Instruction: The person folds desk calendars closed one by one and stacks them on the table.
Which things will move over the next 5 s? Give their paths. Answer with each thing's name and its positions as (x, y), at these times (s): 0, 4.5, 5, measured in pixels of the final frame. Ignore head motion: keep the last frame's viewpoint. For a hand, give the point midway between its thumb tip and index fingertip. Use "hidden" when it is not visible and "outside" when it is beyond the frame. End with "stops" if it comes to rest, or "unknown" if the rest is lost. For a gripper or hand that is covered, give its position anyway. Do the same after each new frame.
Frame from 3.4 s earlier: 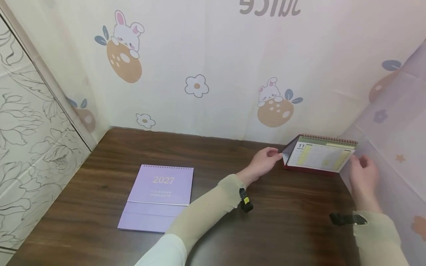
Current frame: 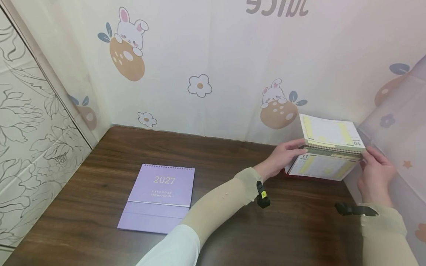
red spiral desk calendar: (326, 155) (327, 164) (317, 163)
left hand: (315, 146) (314, 157) (302, 153)

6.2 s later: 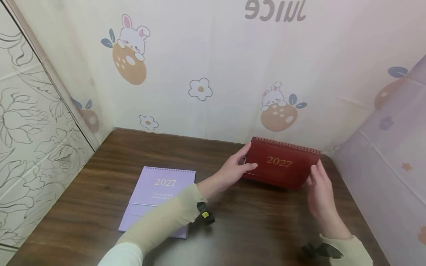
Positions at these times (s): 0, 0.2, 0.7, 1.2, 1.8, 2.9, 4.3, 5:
red spiral desk calendar: (281, 164) (274, 166) (261, 170) (256, 175) (247, 182) (241, 185) stops
left hand: (261, 153) (254, 155) (240, 161) (234, 167) (224, 175) (216, 177) (215, 185) (214, 186)
right hand: (322, 158) (315, 160) (302, 165) (296, 170) (286, 177) (283, 182) (276, 194) (277, 193)

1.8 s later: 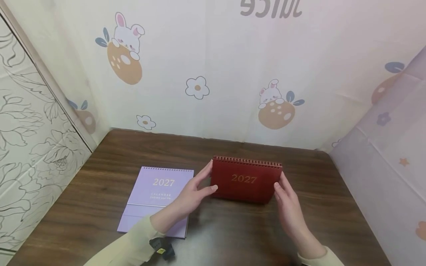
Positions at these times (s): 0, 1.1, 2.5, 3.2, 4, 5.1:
red spiral desk calendar: (245, 180) (239, 184) (239, 184) (239, 183) (238, 183) (235, 192)
left hand: (222, 174) (214, 176) (213, 184) (212, 185) (210, 183) (211, 178)
right hand: (284, 175) (281, 180) (274, 192) (275, 191) (276, 191) (274, 186)

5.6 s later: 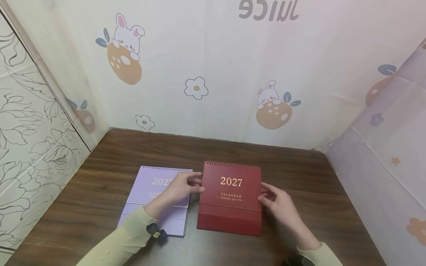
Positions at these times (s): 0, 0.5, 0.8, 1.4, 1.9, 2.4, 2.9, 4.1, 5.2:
red spiral desk calendar: (231, 198) (230, 204) stops
left hand: (211, 183) (214, 193) (214, 194) (214, 193) (213, 190) (215, 196) (223, 206) (222, 217) (209, 200)
right hand: (267, 191) (264, 197) (264, 198) (263, 199) (263, 199) (261, 198) (250, 210) (248, 225) (258, 207)

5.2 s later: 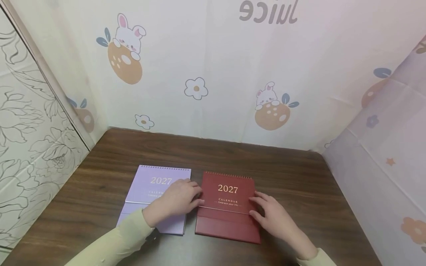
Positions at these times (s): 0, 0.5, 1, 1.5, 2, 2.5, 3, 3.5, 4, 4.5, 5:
red spiral desk calendar: (228, 206) (227, 206) (228, 205) (228, 203) (228, 201) (218, 198) (202, 199) (188, 198) (175, 197) (166, 197) (158, 197)
left hand: (209, 199) (211, 198) (211, 188) (212, 185) (210, 182) (200, 180) (186, 177) (172, 178) (161, 176) (152, 177) (143, 177)
right hand: (256, 207) (256, 207) (256, 206) (256, 205) (260, 201) (253, 198) (237, 200) (222, 197) (209, 195) (199, 196) (192, 196)

